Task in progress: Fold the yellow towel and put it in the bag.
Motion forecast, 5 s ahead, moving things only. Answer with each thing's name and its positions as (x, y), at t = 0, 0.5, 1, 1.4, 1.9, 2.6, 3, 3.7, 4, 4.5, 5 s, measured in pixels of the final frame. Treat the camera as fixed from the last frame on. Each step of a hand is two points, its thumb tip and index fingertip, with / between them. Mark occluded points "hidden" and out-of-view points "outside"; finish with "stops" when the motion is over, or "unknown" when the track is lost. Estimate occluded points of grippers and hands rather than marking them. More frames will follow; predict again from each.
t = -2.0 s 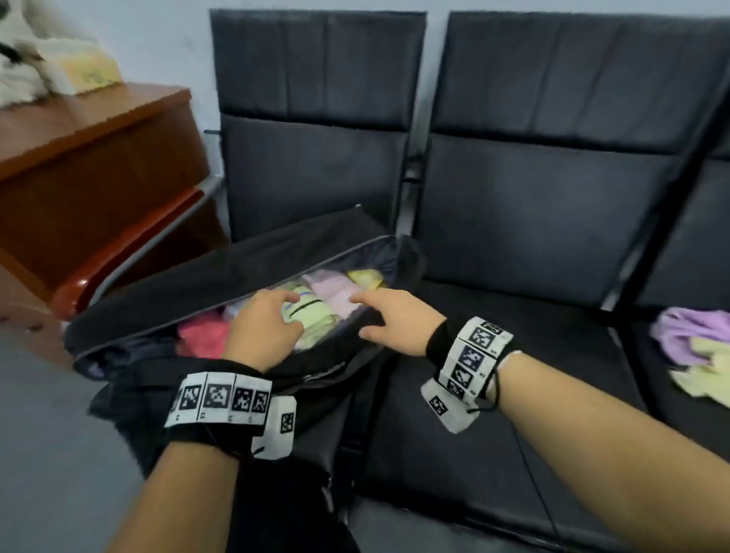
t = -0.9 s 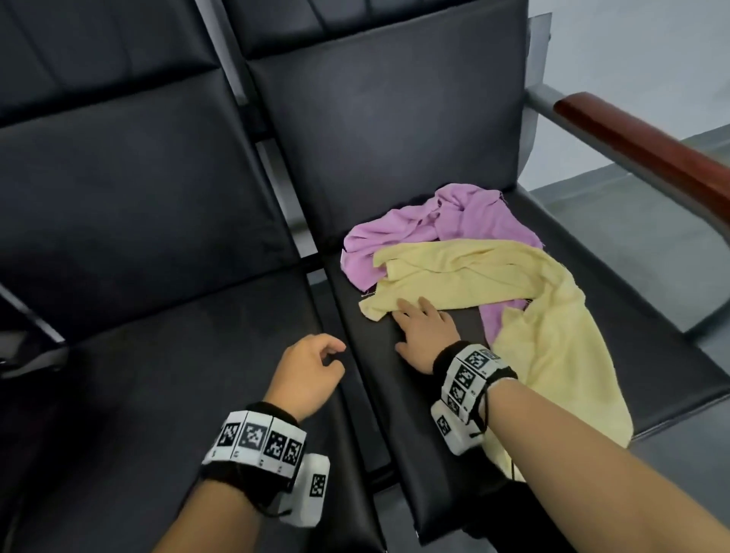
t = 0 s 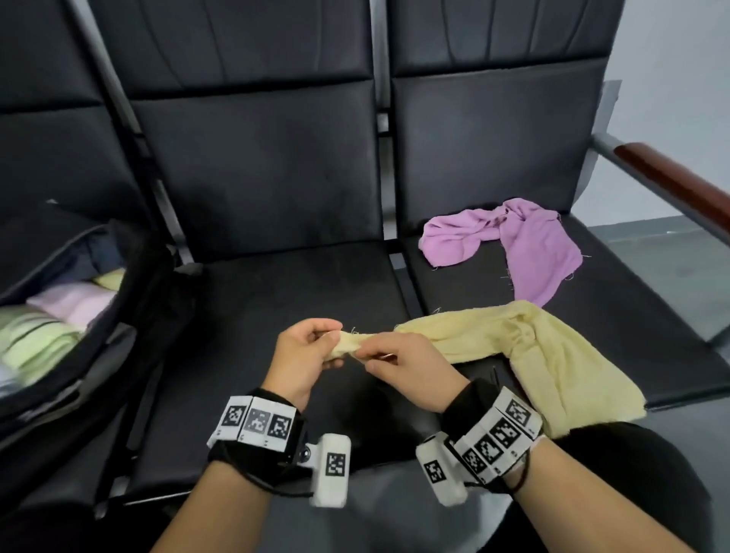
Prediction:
yellow towel: (521, 347) (422, 363) (436, 356) (435, 359) (329, 398) (307, 384) (271, 380) (299, 412) (273, 422) (238, 428) (239, 396)
left hand: (335, 336)/(341, 329) (208, 403)/(216, 401) (263, 377)/(262, 352) (306, 369)/(308, 368) (252, 384)/(231, 388) (216, 365)/(214, 374) (72, 314)/(82, 311) (259, 342)/(264, 325) (208, 321)/(207, 329) (208, 317)/(207, 327) (110, 275)/(109, 289)
right hand: (367, 365)/(354, 358) (322, 376)/(319, 346) (324, 352)/(326, 352) (306, 357)/(300, 360) (307, 349)/(302, 354) (326, 321)/(322, 326) (365, 351)/(364, 353) (245, 329)/(247, 349) (294, 376)/(290, 382) (222, 365)/(223, 356) (300, 359)/(318, 358)

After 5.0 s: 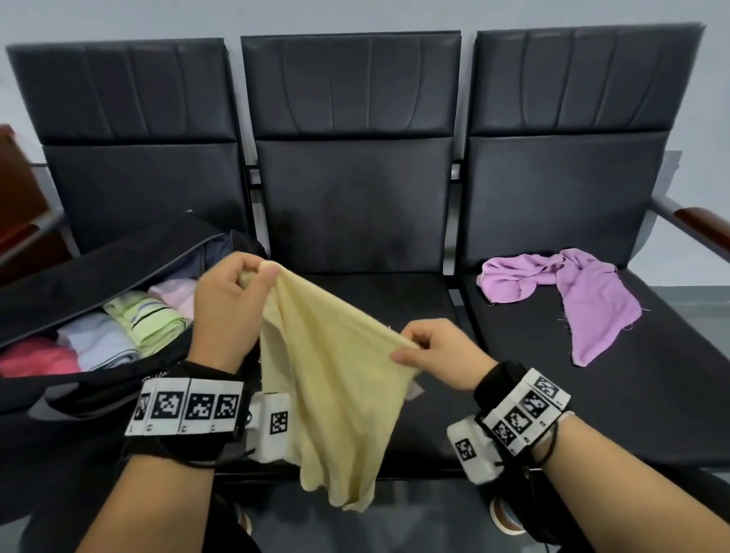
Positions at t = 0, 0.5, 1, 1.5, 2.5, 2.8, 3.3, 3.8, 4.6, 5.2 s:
yellow towel: (334, 382) (365, 313) (366, 380) (360, 389) (323, 368) (305, 372) (303, 343) (325, 323) (344, 330) (361, 333)
left hand: (270, 265)/(271, 275) (319, 257)/(322, 255) (345, 324)/(348, 306) (353, 335)/(360, 327) (272, 304)/(287, 287) (221, 279)/(237, 262) (174, 258)/(189, 237) (167, 258)/(182, 241) (210, 238)/(222, 231) (230, 331)/(242, 326)
right hand: (390, 357)/(406, 358) (432, 295)/(428, 289) (386, 350)/(365, 341) (354, 340)/(366, 348) (392, 396)/(402, 394) (407, 384)/(409, 385) (447, 322)/(438, 329) (462, 262)/(467, 267) (472, 221)/(470, 221) (480, 332)/(479, 330)

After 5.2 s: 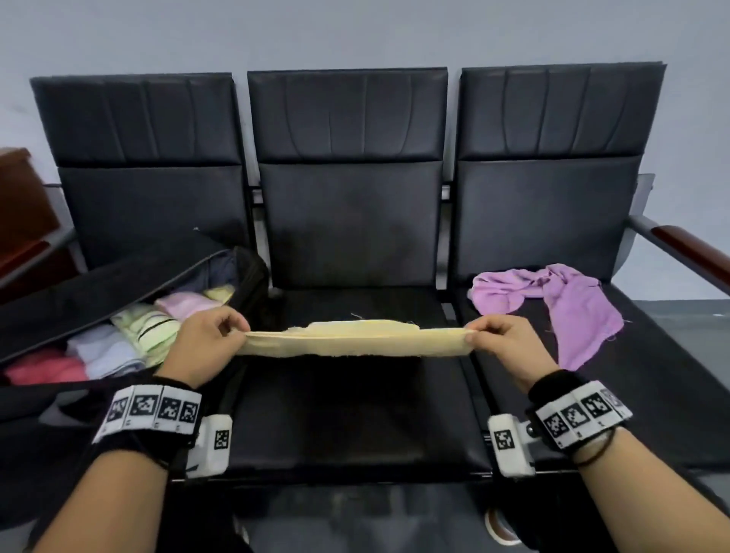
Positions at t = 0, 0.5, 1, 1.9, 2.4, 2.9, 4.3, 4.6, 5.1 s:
yellow towel: (357, 340) (358, 404) (359, 391) (379, 401) (345, 395) (340, 397) (339, 391) (340, 392) (350, 395)
left hand: (235, 339)/(247, 334) (258, 388)/(268, 382) (271, 357)/(279, 352) (290, 415)/(301, 412) (304, 391)/(309, 389) (325, 411)/(326, 388) (321, 419)/(332, 406) (319, 415)/(329, 411) (316, 418)/(317, 412)
right hand: (466, 339)/(466, 337) (455, 363)/(453, 367) (437, 343)/(435, 338) (458, 378)/(459, 382) (370, 373)/(362, 353) (359, 403)/(353, 387) (376, 419)/(358, 407) (373, 440)/(356, 420) (385, 401)/(384, 396)

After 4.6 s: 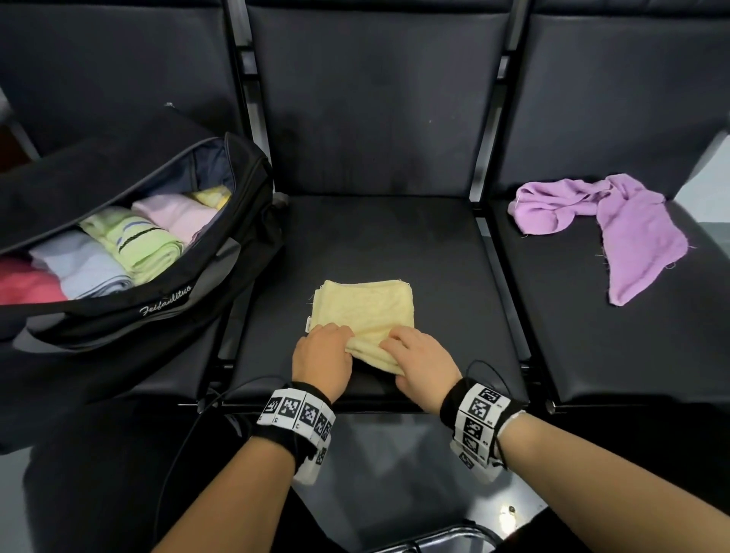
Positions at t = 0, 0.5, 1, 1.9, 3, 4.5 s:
yellow towel: (365, 319) (378, 324) (390, 338) (385, 349) (228, 227) (151, 200)
left hand: (342, 344)/(353, 339) (340, 348)/(341, 341) (352, 326)/(342, 337) (351, 336)/(345, 313) (215, 208)/(212, 208) (146, 213)/(156, 196)
right hand: (403, 372)/(383, 349) (418, 332)/(417, 327) (424, 319)/(428, 318) (413, 331)/(418, 324) (226, 225)/(230, 204) (187, 206)/(170, 183)

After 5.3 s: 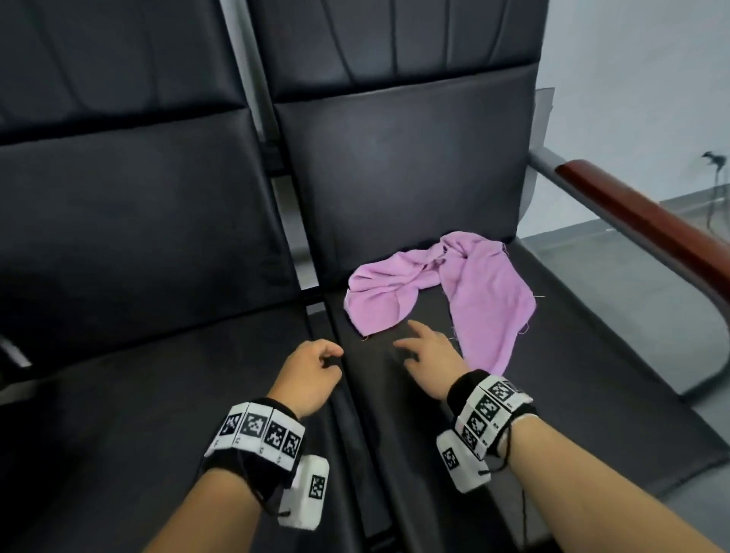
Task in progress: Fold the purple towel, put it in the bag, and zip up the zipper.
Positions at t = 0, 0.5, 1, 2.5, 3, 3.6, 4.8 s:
purple towel: (460, 283) (460, 283) (436, 349) outside outside outside outside
left hand: (335, 369)/(346, 353) (348, 369)/(356, 344) (269, 411)/(290, 406) outside outside outside outside
right hand: (408, 362)/(392, 344) (385, 349)/(376, 328) (301, 417)/(280, 414) (127, 533)/outside outside outside outside

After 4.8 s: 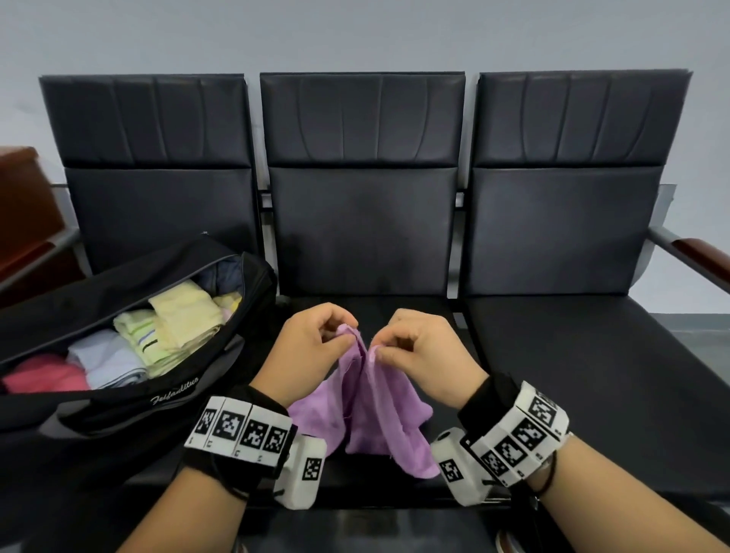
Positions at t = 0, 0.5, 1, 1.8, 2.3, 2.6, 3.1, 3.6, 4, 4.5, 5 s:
purple towel: (368, 408) (365, 415) (348, 396) (306, 358) (336, 332) (336, 336) (353, 305) (356, 380) (362, 438) (361, 429) (359, 430)
left hand: (350, 337)/(357, 328) (355, 338)/(367, 337) (318, 313)/(330, 307) (201, 255)/(213, 244) (188, 255)/(198, 247) (175, 250)/(186, 239) (210, 227)/(220, 224) (236, 360)/(242, 359) (253, 410)/(258, 407) (270, 400)/(267, 385) (268, 435)/(278, 429)
right hand: (374, 354)/(370, 354) (356, 341)/(365, 348) (382, 405)/(397, 403) (438, 354)/(440, 359) (469, 271)/(468, 270) (487, 260)/(489, 256) (480, 220)/(481, 215) (487, 363)/(489, 364) (468, 384)/(466, 386) (446, 384)/(452, 375) (440, 419)/(458, 421)

